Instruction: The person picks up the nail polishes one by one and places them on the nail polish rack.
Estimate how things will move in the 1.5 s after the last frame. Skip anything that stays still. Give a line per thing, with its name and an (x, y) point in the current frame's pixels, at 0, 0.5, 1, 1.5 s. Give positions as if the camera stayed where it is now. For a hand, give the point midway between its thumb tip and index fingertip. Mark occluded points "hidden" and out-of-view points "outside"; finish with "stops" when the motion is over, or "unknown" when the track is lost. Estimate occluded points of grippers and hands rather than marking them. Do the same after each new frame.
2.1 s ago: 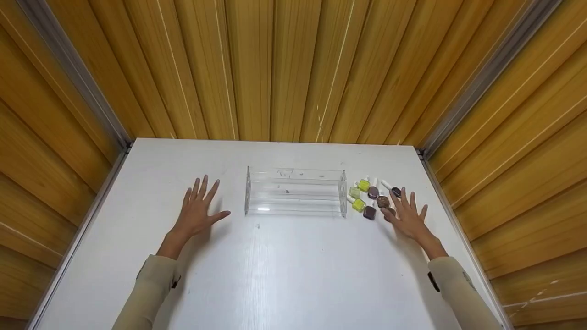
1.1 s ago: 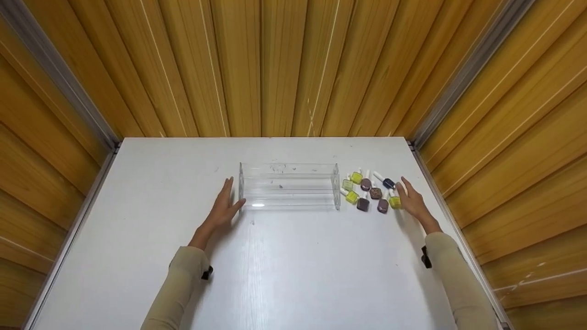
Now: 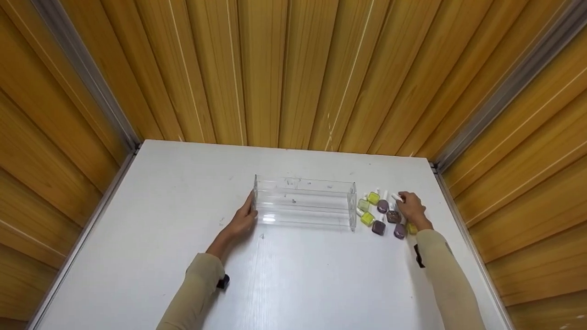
dark navy nail polish bottle: (400, 201) (401, 200) (415, 201) (406, 196)
right hand: (403, 200) (405, 200) (422, 196) (414, 189)

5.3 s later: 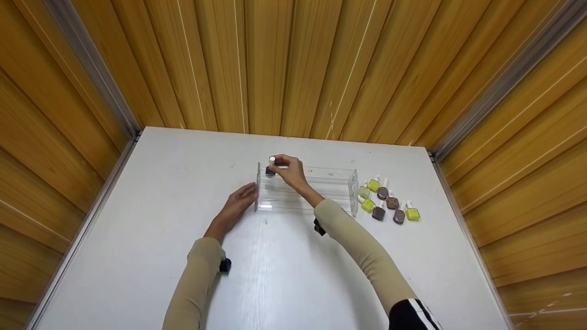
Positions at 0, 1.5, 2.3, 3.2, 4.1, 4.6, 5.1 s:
mauve nail polish bottle: (382, 192) (382, 192) (382, 192) (384, 191) (389, 189) (387, 184) (379, 178)
right hand: (275, 166) (380, 169) (400, 184) (389, 186) (397, 181) (394, 176) (386, 172)

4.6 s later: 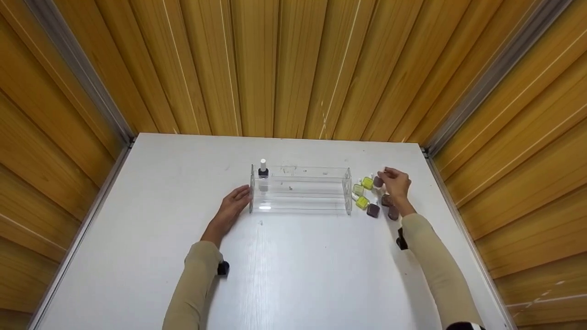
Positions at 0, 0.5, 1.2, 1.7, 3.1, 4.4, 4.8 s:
mauve nail polish bottle: (379, 181) (371, 175) (357, 175) (345, 174) (307, 183) (268, 185) (263, 186)
right hand: (387, 172) (378, 169) (362, 169) (352, 169) (313, 177) (273, 182) (267, 183)

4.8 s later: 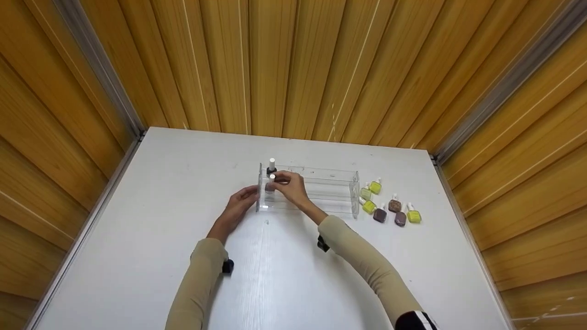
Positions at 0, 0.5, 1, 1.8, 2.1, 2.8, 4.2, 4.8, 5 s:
right hand: (275, 182) (274, 184) (279, 184) (310, 186) (330, 183) (379, 183) (412, 210) stops

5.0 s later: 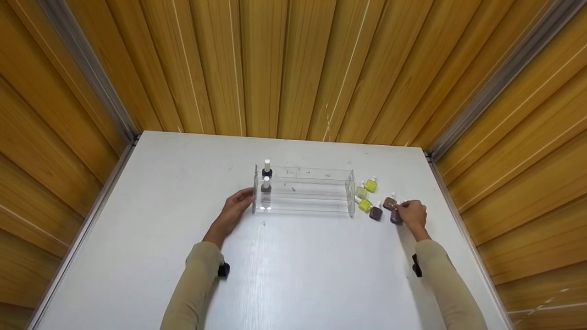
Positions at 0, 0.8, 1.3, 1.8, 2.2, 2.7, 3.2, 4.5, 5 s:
purple nail polish bottle: (396, 216) (396, 216) (390, 210) (376, 201) (358, 201) (338, 205) (324, 203) (286, 200) (276, 202)
right hand: (404, 209) (402, 207) (398, 202) (383, 195) (366, 195) (345, 199) (331, 197) (291, 197) (281, 198)

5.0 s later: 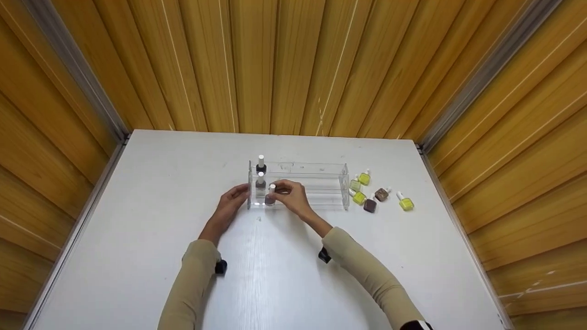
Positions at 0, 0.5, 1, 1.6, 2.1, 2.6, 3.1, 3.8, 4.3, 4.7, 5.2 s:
yellow nail polish bottle: (406, 204) (406, 204) (406, 204) (406, 204) (406, 204) (406, 204) (406, 204) (401, 205) (402, 209) (402, 208) (394, 201)
right hand: (275, 193) (270, 195) (265, 197) (267, 195) (316, 184) (385, 183) (416, 192) (408, 202) (410, 204) (414, 201) (407, 194)

